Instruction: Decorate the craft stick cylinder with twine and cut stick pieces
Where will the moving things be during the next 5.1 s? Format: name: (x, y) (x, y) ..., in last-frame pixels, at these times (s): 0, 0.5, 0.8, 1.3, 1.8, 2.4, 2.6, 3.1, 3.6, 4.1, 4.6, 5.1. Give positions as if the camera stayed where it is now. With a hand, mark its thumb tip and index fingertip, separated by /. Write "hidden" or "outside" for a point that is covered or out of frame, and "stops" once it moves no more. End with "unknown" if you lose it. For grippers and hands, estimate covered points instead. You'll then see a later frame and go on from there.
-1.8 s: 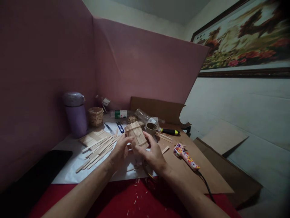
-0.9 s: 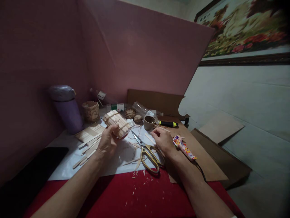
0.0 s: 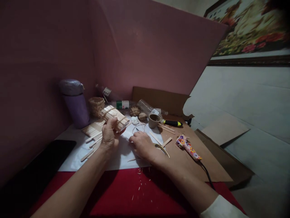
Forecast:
craft stick cylinder with twine bands: (115, 119) (118, 120) (132, 125) (139, 130) (138, 129) stops
thin cut stick piece: hidden hidden (139, 130) (142, 132) (141, 130) (142, 131) (142, 131) (142, 132) (146, 128) (143, 130) stops
left hand: (118, 118)/(118, 117) (122, 119)/(121, 119) (135, 126)/(135, 122) (142, 132)/(143, 127) (140, 130)/(141, 126) (142, 130)/(140, 124) (142, 131)/(141, 125) (141, 129)/(141, 126) (139, 127)/(139, 125) (139, 128)/(138, 124) (141, 129)/(140, 126) (143, 130)/(141, 125)
right hand: (132, 145)/(130, 144) (136, 143)/(131, 141) (145, 126)/(144, 128) (146, 133)/(143, 135) (145, 132)/(140, 131) (144, 131)/(145, 136) (144, 133)/(144, 137) (145, 132)/(143, 134) (148, 131)/(145, 131) (146, 134)/(142, 132) stops

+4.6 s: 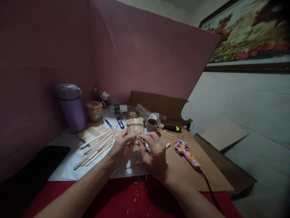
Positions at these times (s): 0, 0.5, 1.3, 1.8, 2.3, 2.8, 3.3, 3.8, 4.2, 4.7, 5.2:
thin cut stick piece: (138, 136) (139, 136) (138, 137) (138, 138) (139, 136) (140, 137) (140, 136) (140, 136) (140, 136) (146, 132) (142, 135)
right hand: (141, 141)/(138, 137) (142, 139)/(138, 139) (141, 140)/(137, 140) (141, 140)/(137, 141) (143, 140)/(138, 135) (144, 137)/(142, 141) (143, 137)/(143, 141) (143, 136)/(142, 140) (143, 136)/(142, 140) (147, 133)/(147, 135) (144, 137)/(142, 139)

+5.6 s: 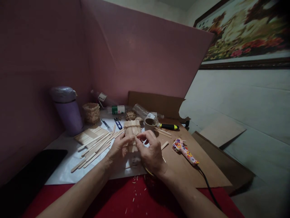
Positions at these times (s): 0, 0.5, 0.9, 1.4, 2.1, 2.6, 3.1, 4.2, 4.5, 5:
right hand: (137, 138)/(137, 141) (136, 138)/(136, 142) (140, 135)/(140, 135) (141, 137)/(136, 136) (137, 138)/(137, 141) (140, 136)/(137, 137) (138, 136)/(138, 139) (139, 135)/(141, 138) stops

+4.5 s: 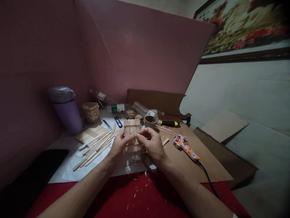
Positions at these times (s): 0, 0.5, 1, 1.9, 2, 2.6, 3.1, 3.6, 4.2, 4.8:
craft stick cylinder with twine bands: (132, 134) (133, 135) (133, 135) (133, 134) (133, 135) (133, 135) (133, 135) (128, 132) (120, 126) (127, 128)
thin cut stick piece: (136, 134) (137, 134) (139, 134) (136, 134) (136, 135) (137, 135) (136, 134) (143, 126) hidden hidden
left hand: (136, 134)/(135, 130) (135, 135)/(137, 131) (137, 134)/(136, 131) (137, 134)/(136, 131) (137, 135)/(137, 131) (137, 136)/(137, 131) (135, 133)/(136, 130) (129, 130)/(128, 128) (120, 124)/(123, 122) (128, 128)/(129, 124)
right hand: (137, 134)/(139, 136) (137, 134)/(141, 136) (138, 133)/(140, 136) (137, 133)/(139, 137) (137, 133)/(139, 137) (137, 133)/(140, 137) (137, 134)/(140, 136) (145, 125)/(146, 128) (136, 148)/(133, 151) (179, 150)/(182, 146)

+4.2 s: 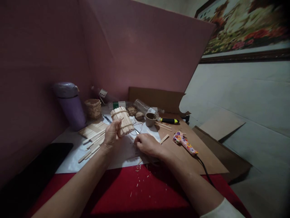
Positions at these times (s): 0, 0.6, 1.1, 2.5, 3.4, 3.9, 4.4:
craft stick cylinder with twine bands: (122, 121) (129, 123) (133, 126) (141, 132) stops
floral hot glue gun: (184, 142) (182, 140) (190, 135) (161, 136) stops
left hand: (123, 119)/(125, 117) (131, 122)/(131, 120) (133, 125)/(134, 121) (141, 132)/(144, 127) stops
right hand: (138, 143)/(135, 145) (178, 146)/(182, 141) (184, 133)/(186, 138) (156, 141)/(160, 152) (155, 140)/(163, 153) (156, 141)/(164, 155) (156, 141)/(166, 154)

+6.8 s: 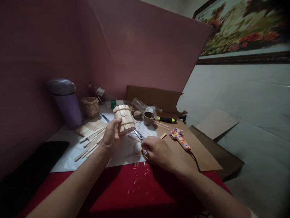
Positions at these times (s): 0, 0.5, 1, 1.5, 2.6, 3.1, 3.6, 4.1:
craft stick cylinder with twine bands: (124, 119) (121, 119) (120, 119) (133, 128) stops
small cut stick piece: hidden hidden hidden hidden hidden hidden (152, 138) (145, 139)
left hand: (123, 118)/(128, 116) (119, 118)/(124, 114) (120, 118)/(123, 115) (134, 126)/(136, 123) (131, 126)/(134, 122) stops
right hand: (146, 147)/(142, 151) (135, 146)/(131, 145) (139, 135)/(135, 136) (144, 131)/(145, 129) (157, 147)/(153, 148) (157, 140)/(156, 142) (151, 134)/(153, 139) (147, 139)/(150, 139)

